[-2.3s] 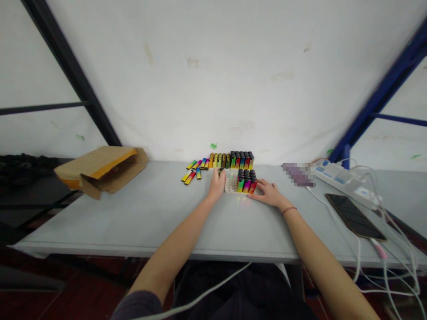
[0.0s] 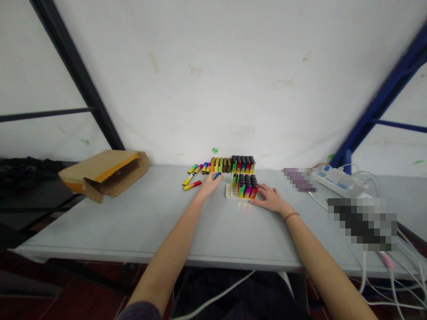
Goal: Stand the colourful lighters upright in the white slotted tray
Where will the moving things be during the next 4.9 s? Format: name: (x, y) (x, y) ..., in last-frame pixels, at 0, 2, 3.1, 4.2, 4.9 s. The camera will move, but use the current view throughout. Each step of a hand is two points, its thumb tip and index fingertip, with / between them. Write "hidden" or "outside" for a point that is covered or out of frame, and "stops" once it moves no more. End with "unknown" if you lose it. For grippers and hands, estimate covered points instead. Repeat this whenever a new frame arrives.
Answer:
blue and yellow lighter: (217, 176) (217, 176) (234, 181) stops
red and yellow lighter: (192, 185) (192, 185) (192, 185) (198, 183) (210, 174)
left hand: (221, 176)/(220, 175) (221, 169)/(222, 175) (234, 181)/(235, 178) (197, 185)/(199, 184) (207, 165)/(211, 177)

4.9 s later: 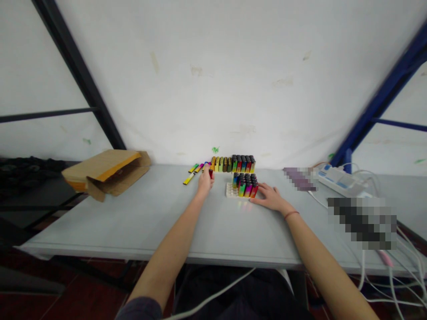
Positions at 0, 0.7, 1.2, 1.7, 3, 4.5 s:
red and yellow lighter: (210, 173) (211, 176) (211, 175) (231, 181) (235, 183) (235, 183)
white and yellow lighter: (188, 180) (188, 180) (188, 180) (188, 180) (193, 178) (211, 175)
left hand: (208, 164)/(212, 176) (208, 168)/(212, 177) (208, 165)/(213, 176) (234, 176)/(234, 176) (195, 178)/(193, 179) (208, 167)/(212, 176)

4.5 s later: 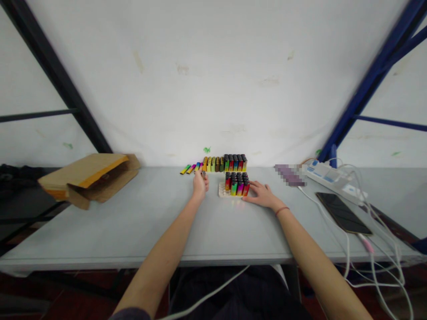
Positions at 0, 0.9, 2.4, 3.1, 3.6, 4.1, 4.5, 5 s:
white and yellow lighter: (204, 176) (219, 177) (227, 184) stops
magenta and yellow lighter: (191, 169) (191, 169) hidden (196, 179) (207, 181) (211, 178) (210, 181) (205, 180)
green and yellow lighter: (185, 169) (185, 169) hidden hidden hidden (195, 183) stops
left hand: (200, 167)/(204, 177) (221, 174)/(221, 172) unknown

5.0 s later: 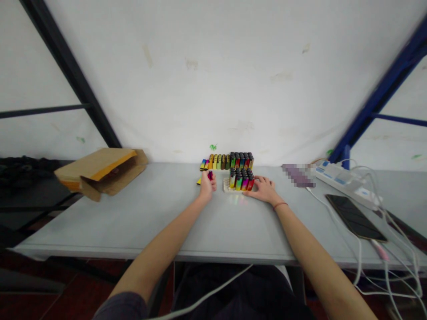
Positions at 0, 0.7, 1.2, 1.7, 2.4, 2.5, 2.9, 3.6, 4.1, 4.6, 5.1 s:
magenta and yellow lighter: (211, 177) (211, 176) (233, 181) (234, 183) stops
green and yellow lighter: (199, 181) (199, 181) (199, 181) (199, 181) (204, 174) (205, 177) (210, 179) stops
left hand: (208, 171)/(211, 178) (208, 164)/(212, 174) (232, 178)/(232, 176) (232, 182)/(233, 177) (204, 178)/(202, 178) (205, 179)/(205, 178) (214, 170)/(212, 170) (212, 171)/(212, 180) (210, 168)/(212, 179) (212, 167)/(214, 173) (210, 170)/(213, 174)

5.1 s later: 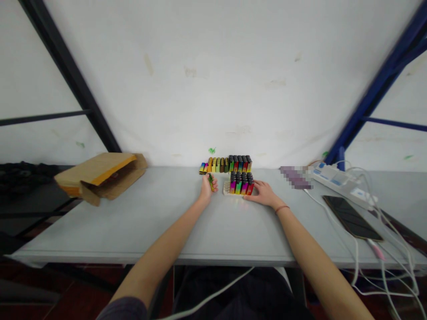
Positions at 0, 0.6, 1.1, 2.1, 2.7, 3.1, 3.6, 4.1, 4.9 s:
green and yellow lighter: (211, 182) (225, 181) (226, 180) (229, 177) stops
magenta and yellow lighter: (206, 167) (206, 167) (206, 167) (206, 167) (205, 168) (205, 169) (206, 180) (210, 182) (215, 182)
blue and yellow lighter: (202, 167) (202, 167) (202, 167) (202, 167) (199, 171) (197, 175) (193, 180) (197, 180) (197, 180)
left hand: (209, 173)/(211, 177) (225, 177)/(225, 175) (226, 178)/(227, 174) (204, 168)/(204, 163) (205, 176)/(205, 169) (206, 175)/(206, 170) (206, 189)/(208, 181) (213, 187)/(213, 179) (214, 185)/(214, 183)

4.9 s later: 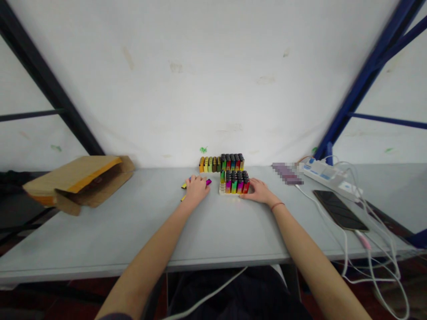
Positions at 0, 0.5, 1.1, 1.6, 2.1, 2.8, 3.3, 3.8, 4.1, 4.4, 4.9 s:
magenta and yellow lighter: (207, 182) (210, 179) (207, 182) (204, 182) (210, 179) (218, 176) (222, 181) stops
magenta and yellow lighter: (183, 198) (183, 198) (183, 198) (183, 198) (183, 198) (183, 198) (183, 198) (188, 198) (202, 180) (203, 178) (202, 182)
left hand: (206, 185)/(207, 183) (214, 178)/(216, 176) (205, 174)/(207, 185) (201, 175)/(206, 184) unknown

